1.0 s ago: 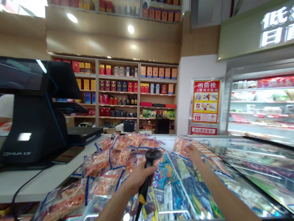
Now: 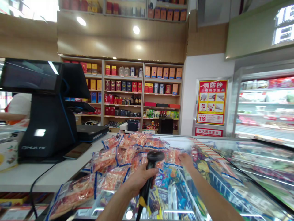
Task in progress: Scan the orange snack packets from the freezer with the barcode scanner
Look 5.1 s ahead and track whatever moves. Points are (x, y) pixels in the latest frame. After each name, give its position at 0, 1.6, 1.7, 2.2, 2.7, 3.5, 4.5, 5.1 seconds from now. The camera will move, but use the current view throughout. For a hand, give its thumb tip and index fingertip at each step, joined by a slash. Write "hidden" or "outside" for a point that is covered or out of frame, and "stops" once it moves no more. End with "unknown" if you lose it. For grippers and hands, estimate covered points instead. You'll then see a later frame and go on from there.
black barcode scanner: (151, 171) (164, 171) (160, 171) (157, 176) (161, 180) (161, 181) (172, 172) (173, 175)
orange snack packet: hidden (188, 144) (181, 144) (183, 146) (192, 154) (179, 159) (196, 151) (196, 151)
left hand: (158, 169)/(155, 172) (171, 171)/(167, 173) (167, 172)/(164, 175) (164, 180)/(161, 179) (168, 184)/(165, 185) (167, 183)/(165, 188) (180, 173)/(177, 176) (180, 173)/(178, 178)

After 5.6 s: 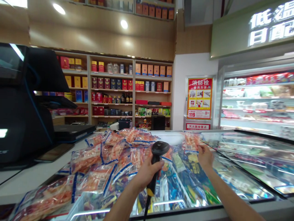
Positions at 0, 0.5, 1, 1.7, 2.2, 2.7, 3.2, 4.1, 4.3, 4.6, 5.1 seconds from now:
black barcode scanner: (156, 163) (152, 158) (147, 163) (154, 168) (152, 167) (146, 167) (119, 164) (126, 168) (130, 169) (140, 169) (139, 165)
orange snack packet: (192, 142) (211, 154) (213, 157) stops
orange snack packet: (167, 155) (167, 155) (167, 153) (176, 144) (184, 145) (191, 149) (196, 152) (196, 152) (196, 152) (196, 152) hidden
orange snack packet: hidden hidden hidden hidden hidden (150, 139) (144, 140) (152, 135) (161, 136) (164, 138) (175, 142)
left hand: (164, 162)/(161, 165) (159, 158)/(157, 160) (154, 163)/(152, 168) (160, 170)/(157, 175) (159, 169)/(157, 173) (154, 168)/(151, 172) (128, 162)/(126, 167) (134, 166)/(132, 170) (138, 168)/(135, 172) (148, 171)/(145, 175) (147, 166)/(145, 169)
right hand: (200, 147)/(199, 147) (218, 156)/(220, 157) (171, 152)/(172, 158) (182, 148)/(181, 150) (191, 148)/(190, 148) (198, 148)/(200, 146) (154, 138)/(153, 146) (158, 142)/(158, 142) (168, 144)/(168, 143) (171, 146)/(171, 145) unknown

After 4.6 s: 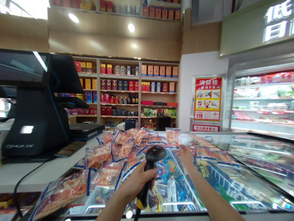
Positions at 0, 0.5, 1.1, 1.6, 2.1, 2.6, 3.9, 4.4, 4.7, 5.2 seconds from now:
black barcode scanner: (150, 167) (150, 163) (135, 167) (134, 175) (142, 173) (147, 171) (146, 158) (139, 164) (134, 167) (145, 167)
orange snack packet: (173, 138) (184, 142) (195, 147) (195, 149) (195, 149) hidden hidden hidden hidden hidden
orange snack packet: (157, 153) (157, 153) (157, 153) (158, 153) (160, 153) (177, 145) (184, 147) (185, 148) (185, 148) hidden
orange snack packet: hidden hidden hidden hidden hidden (159, 144) (159, 144) (159, 144) (162, 142) (167, 139)
left hand: (158, 169)/(155, 173) (157, 165)/(155, 167) (142, 166)/(139, 171) (142, 174)/(138, 179) (149, 173)/(147, 176) (155, 172)/(152, 174) (154, 158)/(151, 162) (147, 163)/(144, 166) (142, 166)/(139, 167) (153, 167)/(151, 170)

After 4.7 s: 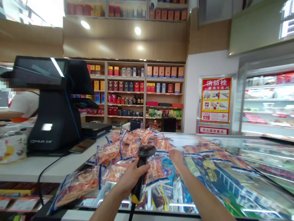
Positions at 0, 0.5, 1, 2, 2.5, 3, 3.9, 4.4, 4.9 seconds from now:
black barcode scanner: (142, 165) (153, 166) (157, 167) (150, 166) (136, 169) (141, 168) (157, 170) (159, 167) (159, 167)
orange snack packet: (169, 142) (174, 140) (181, 144) (191, 156) (190, 155) hidden hidden hidden hidden
orange snack packet: (155, 171) (155, 171) (155, 171) (155, 171) (155, 171) (170, 145) (183, 146) (194, 148) (211, 160)
left hand: (150, 165)/(147, 166) (161, 167)/(159, 169) (165, 168)/(162, 170) (157, 166)/(154, 170) (144, 168)/(141, 172) (148, 169)/(145, 171) (165, 173)/(162, 176) (167, 168)/(163, 173) (167, 168)/(163, 172)

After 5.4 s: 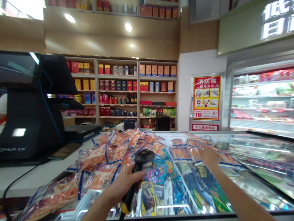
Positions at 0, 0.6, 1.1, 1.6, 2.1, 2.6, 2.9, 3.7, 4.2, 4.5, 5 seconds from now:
black barcode scanner: (139, 172) (119, 174) (126, 174) (122, 174) (116, 175) (129, 177) (135, 173) (154, 179) (158, 175) (143, 173) (108, 159)
orange snack packet: (197, 153) (185, 158) hidden hidden hidden hidden hidden hidden hidden hidden hidden
orange snack packet: (159, 150) (159, 150) (159, 150) (159, 150) (159, 148) (163, 146) (168, 145) (233, 175) (226, 163) (220, 154) hidden
left hand: (146, 171)/(141, 176) (128, 171)/(123, 177) (133, 173)/(130, 176) (130, 172)/(127, 175) (123, 174)/(119, 176) (136, 177)/(131, 179) (144, 174)/(139, 179) (161, 179)/(157, 184) (165, 175)/(161, 182) (150, 170)/(146, 178) (117, 155)/(114, 162)
right hand: (199, 149)/(201, 147) (159, 151)/(162, 157) (180, 164)/(177, 162) (180, 157)/(179, 158) (163, 149)/(164, 152) (168, 149)/(168, 151) (176, 149)/(175, 150) (246, 180)/(245, 183) (238, 165)/(236, 169) (225, 155)/(225, 151) unknown

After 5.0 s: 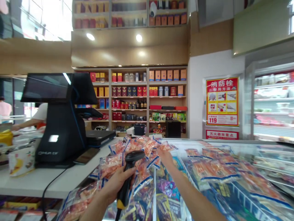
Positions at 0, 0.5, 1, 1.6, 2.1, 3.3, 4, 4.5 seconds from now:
black barcode scanner: (130, 171) (130, 167) (142, 185) (154, 181) (155, 175) (134, 174) (143, 173) (144, 173)
orange snack packet: (169, 151) (163, 150) (173, 173) (180, 156) (203, 147) (194, 152) stops
orange snack packet: hidden hidden hidden hidden hidden (156, 159) (172, 168) (177, 173)
left hand: (137, 167)/(134, 174) (136, 163)/(134, 169) (148, 182)/(147, 189) (160, 183)/(157, 189) (161, 173)/(159, 180) (140, 171)/(138, 176) (149, 172)/(148, 176) (150, 172)/(150, 175)

